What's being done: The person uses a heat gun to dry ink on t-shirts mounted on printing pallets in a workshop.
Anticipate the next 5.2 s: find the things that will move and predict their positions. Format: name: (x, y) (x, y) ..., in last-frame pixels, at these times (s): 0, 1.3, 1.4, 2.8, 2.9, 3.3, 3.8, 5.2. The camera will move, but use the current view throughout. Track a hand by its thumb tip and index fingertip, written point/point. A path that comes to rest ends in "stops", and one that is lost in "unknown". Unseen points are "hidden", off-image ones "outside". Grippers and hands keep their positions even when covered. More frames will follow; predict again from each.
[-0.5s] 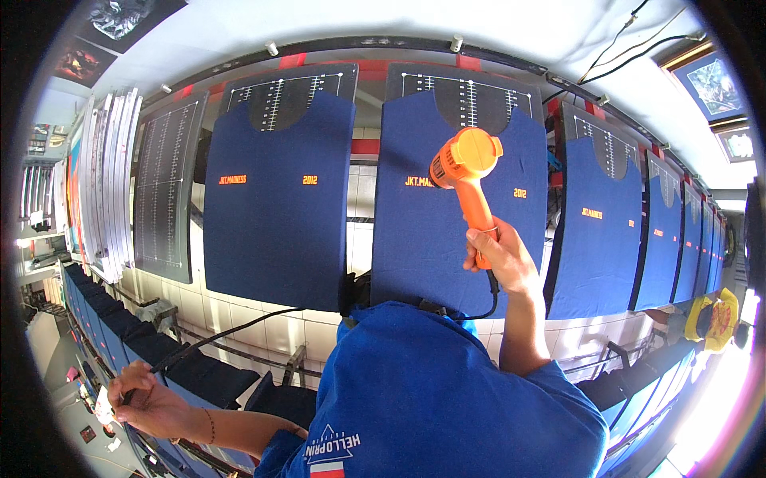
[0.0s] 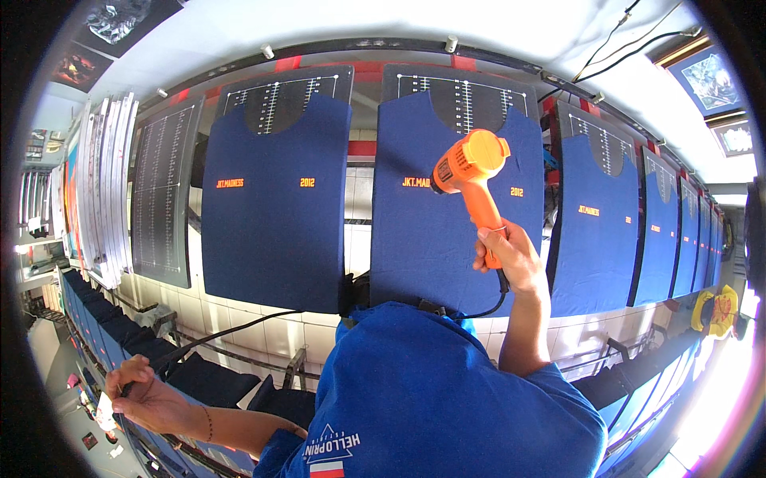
orange heat gun: (473, 179) (301, 217) (262, 217) (187, 176) (189, 175) (189, 177) (194, 175) (205, 176)
black power cord: (215, 335) (144, 302) (144, 301) (237, 339) (237, 338) (230, 329) stops
left hand: (118, 412)/(113, 367) (91, 311)/(99, 299) (92, 308)/(101, 299) (211, 364)/(214, 362) (210, 364)/(213, 361) (203, 362)/(206, 358) (205, 362)/(208, 358) (210, 362)/(212, 359)
right hand: (478, 229)/(474, 233) (314, 262)/(322, 258) (268, 265)/(277, 262) (190, 209)/(202, 210) (190, 211)/(203, 207) (192, 211)/(202, 212) (197, 211)/(208, 212) (209, 209)/(220, 213)

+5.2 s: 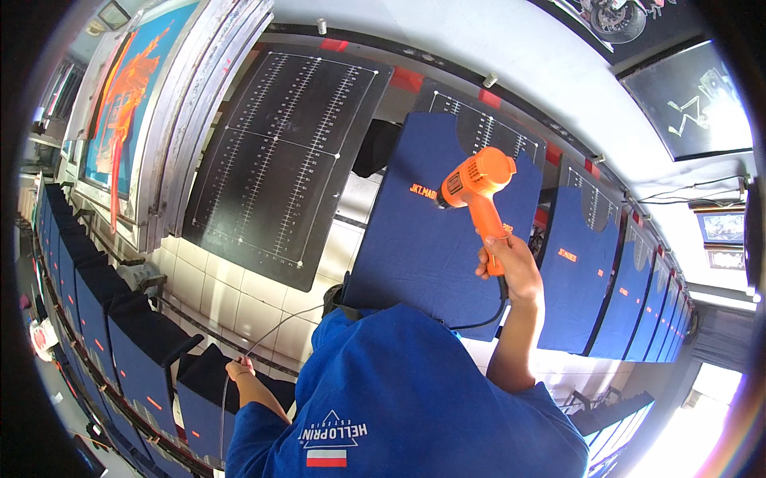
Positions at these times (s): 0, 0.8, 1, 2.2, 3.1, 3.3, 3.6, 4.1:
orange heat gun: (479, 195) (483, 199) (484, 200) (457, 182) (101, 430) (100, 437) (122, 446) outside
black power cord: (270, 331) (266, 326) (267, 321) (324, 372) (173, 423) (196, 403) (165, 451) hidden
left hand: (232, 361)/(236, 357) (221, 355)/(226, 351) (220, 352)/(226, 349) (296, 388)/(304, 384) (151, 456)/(149, 444) (175, 444)/(172, 435) (212, 452)/(214, 445) (264, 431)/(266, 430)
right hand: (486, 236)/(480, 240) (486, 242)/(480, 246) (487, 244)/(480, 246) (472, 213)/(458, 202) (125, 443)/(115, 423) (119, 447)/(109, 428) (130, 449)/(130, 440) (209, 471)/outside

